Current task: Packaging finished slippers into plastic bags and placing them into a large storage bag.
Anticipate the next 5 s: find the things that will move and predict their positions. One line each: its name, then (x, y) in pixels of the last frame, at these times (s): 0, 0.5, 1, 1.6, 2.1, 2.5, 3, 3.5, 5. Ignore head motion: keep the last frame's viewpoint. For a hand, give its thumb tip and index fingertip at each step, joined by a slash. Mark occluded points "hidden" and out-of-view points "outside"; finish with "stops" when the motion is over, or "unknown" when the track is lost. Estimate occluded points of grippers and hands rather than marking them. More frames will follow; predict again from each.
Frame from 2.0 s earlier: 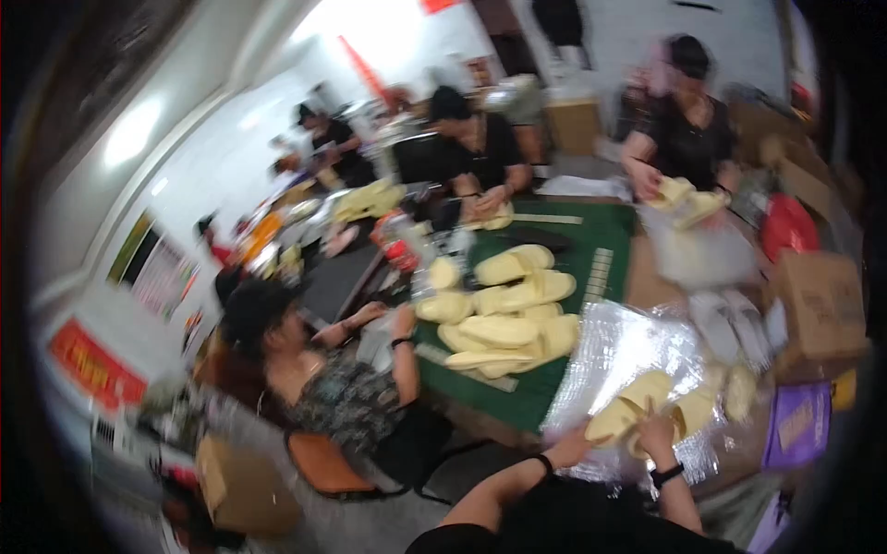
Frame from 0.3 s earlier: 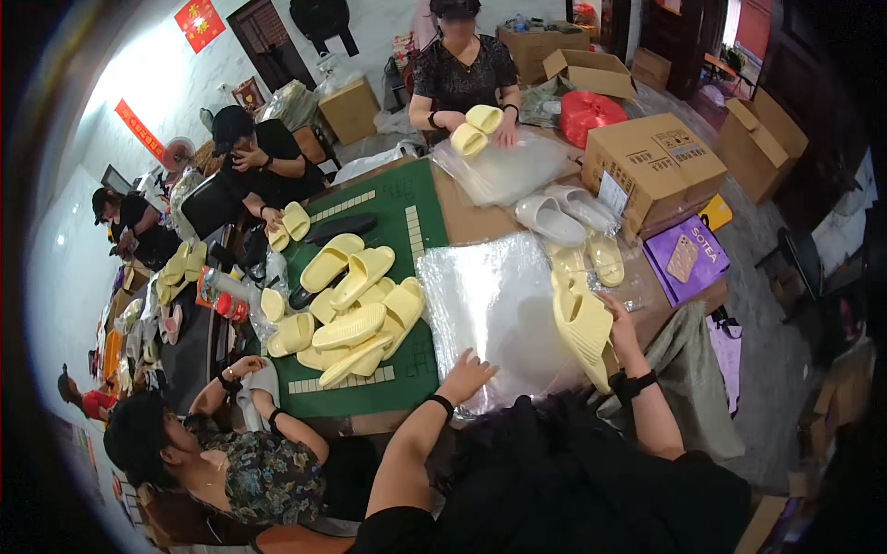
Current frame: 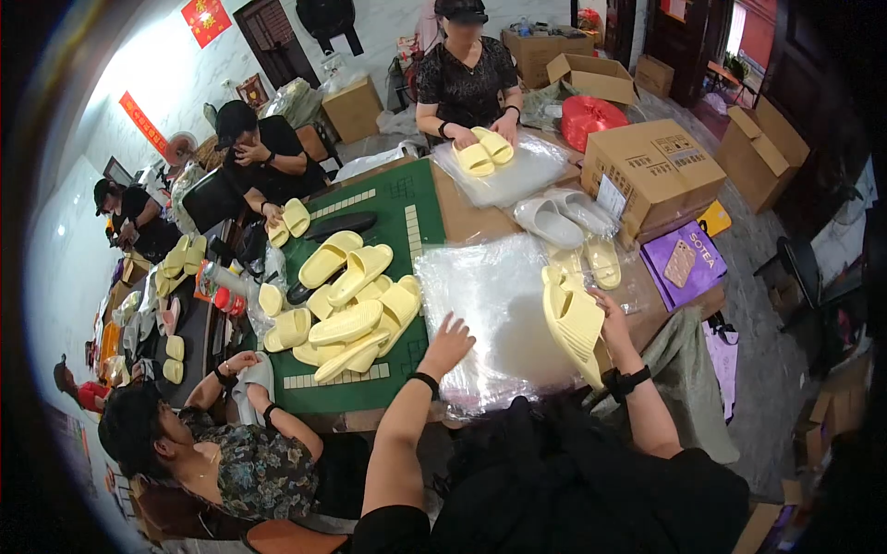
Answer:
pair of large yellow slippers: (574, 321) (567, 329) (527, 320) (522, 304) (548, 359) (559, 368) (541, 382) (546, 375) (544, 348)
clear plastic bag: (492, 319) (492, 319) (492, 319) (470, 309) (488, 302) (490, 304) stops
left hand: (466, 346)/(469, 343) (498, 369)/(508, 353) (511, 387)/(503, 366) (496, 365)/(496, 354) (487, 350)/(487, 346) (492, 365)/(489, 355) (473, 329)/(474, 316) (477, 342)/(475, 340) (481, 327)/(482, 314)
right hand: (588, 309)/(588, 290) (579, 318)/(579, 299) (544, 325)/(553, 313) (529, 308)/(525, 302) (572, 357)/(562, 357) (579, 367)/(569, 367) (564, 381)/(554, 382) (565, 376)/(550, 374) (548, 347)/(541, 343)

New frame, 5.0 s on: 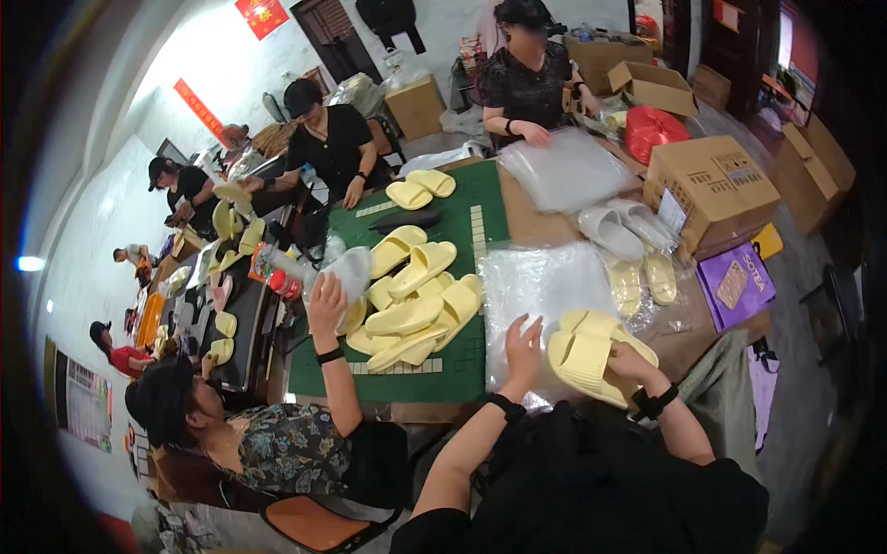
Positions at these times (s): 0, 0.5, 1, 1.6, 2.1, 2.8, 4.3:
pair of large yellow slippers: (596, 357) (592, 332) (579, 327) (557, 321) (557, 317) (549, 319) (574, 297)
clear plastic bag: (552, 312) (551, 313) (551, 315) (547, 312) (549, 312) (549, 315) (578, 304)
left hand: (537, 331)/(539, 319) (578, 349)/(586, 335) (549, 352)/(521, 326) (538, 379)/(544, 376) (551, 370)/(550, 371) (541, 367)/(541, 369) (600, 361)/(604, 364)
right hand: (600, 357)/(593, 353) (595, 342)/(596, 332) (576, 339)/(583, 333) (563, 372)/(563, 341) (560, 368)/(557, 342) (575, 369)/(568, 347) (614, 328)/(599, 333)

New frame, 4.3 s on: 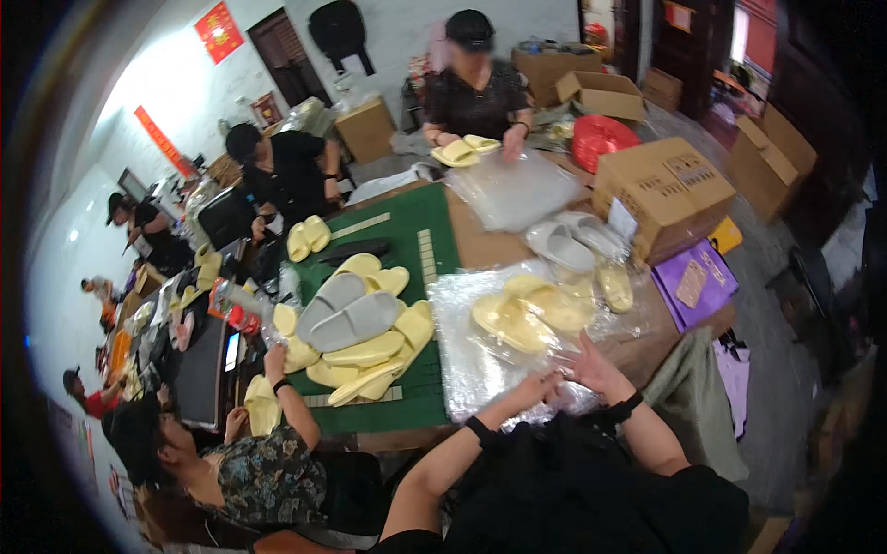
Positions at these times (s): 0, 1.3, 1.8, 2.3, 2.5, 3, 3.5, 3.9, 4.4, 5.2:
pair of large yellow slippers: (529, 314) (591, 216) (582, 250) stops
clear plastic bag: (534, 321) (592, 224) (585, 261) stops
pair of grey slippers: (346, 312) (346, 312) (346, 312) (346, 312) (346, 312) (351, 308) (365, 288) (439, 326) (478, 343) (485, 343)
left hand: (561, 376)/(566, 379) (518, 407)/(530, 392) (513, 408)/(528, 393) (427, 324)/(409, 315) (385, 306)/(347, 307) (383, 299)/(344, 304) (393, 285)/(376, 283) (458, 310)/(444, 310) (498, 329)/(474, 331) (522, 415)/(518, 406)
right hand: (573, 342)/(558, 348) (614, 247)/(613, 240) (601, 310)/(597, 311) (530, 393)/(519, 362) (523, 398)/(518, 366) (518, 407)/(522, 372) (520, 407)/(527, 367) (520, 405)/(521, 363) (522, 412)/(516, 386) (485, 359)/(493, 345)

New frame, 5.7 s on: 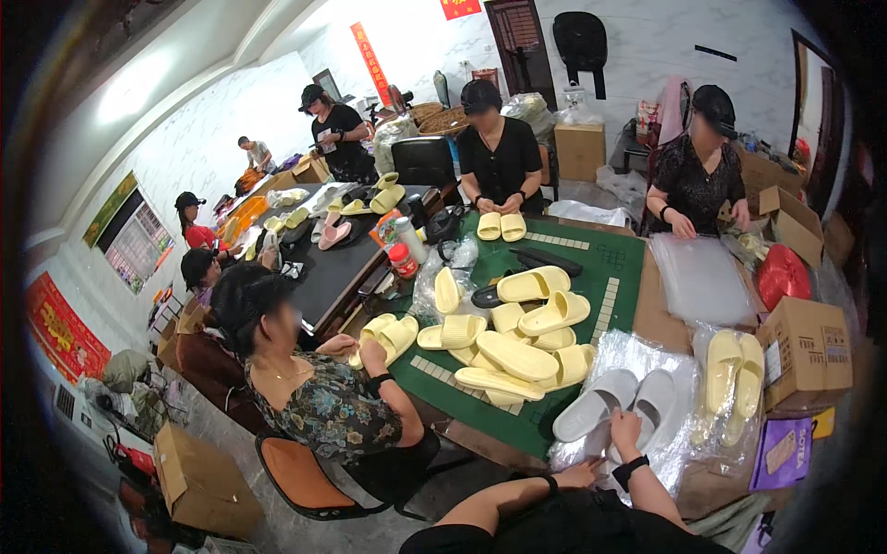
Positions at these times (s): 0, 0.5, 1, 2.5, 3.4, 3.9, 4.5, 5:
pair of grey slippers: (621, 407) (631, 402) (637, 402) (645, 479) (649, 489) (639, 500) (655, 469) (678, 456)
clear plastic bag: (628, 410) (628, 410) (628, 410) (632, 409) (642, 408) (641, 410) (641, 421) (661, 427)
left hand: (589, 486)/(602, 475) (587, 482)/(607, 472) (589, 485)/(608, 473) (606, 445)/(610, 431) (597, 441)/(597, 435) (618, 430)/(613, 421) (635, 419)/(639, 407) (645, 457)/(666, 435)
right hand: (616, 410)/(615, 421) (629, 404)/(631, 401) (629, 396)/(636, 392) (665, 495)/(657, 484) (662, 503)/(653, 496) (651, 505)/(652, 509) (666, 479)/(661, 473) (662, 461)/(668, 451)

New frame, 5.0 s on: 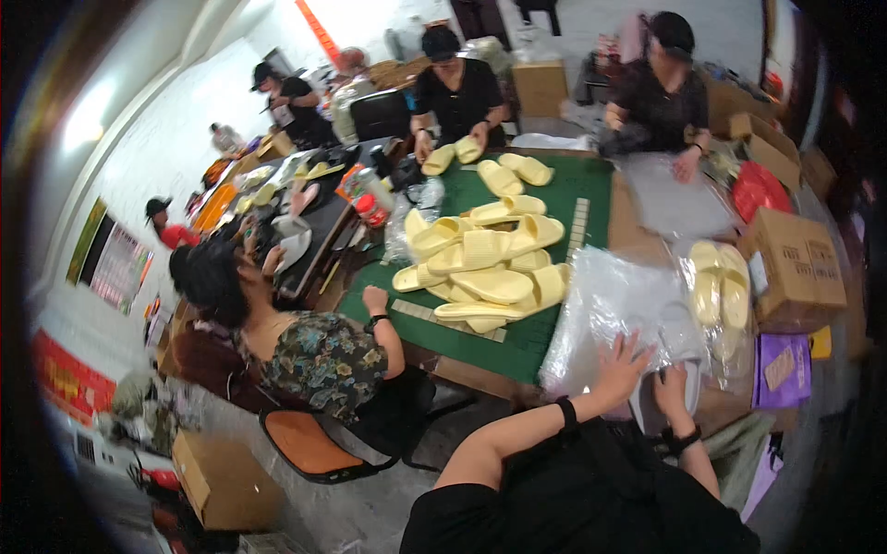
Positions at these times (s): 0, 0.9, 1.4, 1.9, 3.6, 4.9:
pair of grey slippers: (665, 363) (605, 323) (616, 323) (595, 312) (631, 353) (639, 540)
clear plastic bag: (640, 332) (600, 302) (613, 321) (597, 310) (642, 364) outside
large green woven sack: (739, 457) (739, 457) (739, 457) (739, 457) (739, 457) (706, 498)
left hand: (632, 370)/(650, 344) (600, 352)/(586, 316) (601, 374)/(605, 367) (577, 330)/(588, 328) (627, 410)/(645, 407) (627, 505)/(655, 497)
right hand: (652, 373)/(656, 362) (605, 351)/(609, 345) (611, 326)/(621, 318) (632, 349)/(637, 327) (655, 404)/(665, 373) outside/(633, 553)

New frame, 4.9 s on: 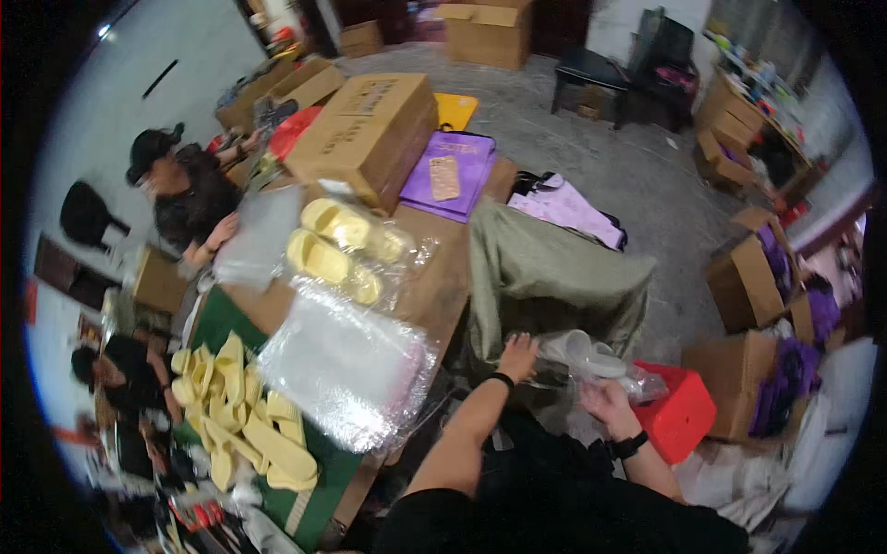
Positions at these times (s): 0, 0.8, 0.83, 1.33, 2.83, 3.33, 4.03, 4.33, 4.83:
pair of large yellow slippers: (330, 242) (330, 242) (330, 242) (334, 244) (489, 347) hidden hidden hidden hidden
clear plastic bag: (344, 249) (344, 249) (344, 249) (346, 254) (506, 354) hidden hidden hidden hidden
pair of grey slippers: (585, 357) (523, 366) (523, 366) hidden hidden hidden hidden hidden hidden
clear plastic bag: (601, 367) (531, 369) (531, 369) hidden hidden hidden hidden hidden hidden
bagged small yellow slippers: (378, 265) (378, 265) (378, 265) (378, 265) (378, 265) (355, 244) (539, 349) (525, 329) (522, 319)
large green woven sack: (554, 291) (544, 289) (545, 289) (517, 280) (545, 287) (550, 287) (564, 294) (563, 295) (567, 304)
left hand: (537, 371)/(539, 339) (513, 406)/(515, 405) (510, 406)/(513, 404) (456, 391)/(464, 386) (488, 411)/(493, 405) (497, 433)/(493, 425) (492, 391)/(489, 389) (491, 396)/(494, 389) (496, 380)/(507, 374)
right hand: (598, 379)/(594, 371) (454, 294)/(467, 275) (435, 277)/(450, 250) (363, 238)/(394, 219) (441, 311)/(444, 289) (345, 236)/(342, 220) (493, 345)/(492, 310) (511, 349)/(511, 326) (548, 384)/(548, 384)

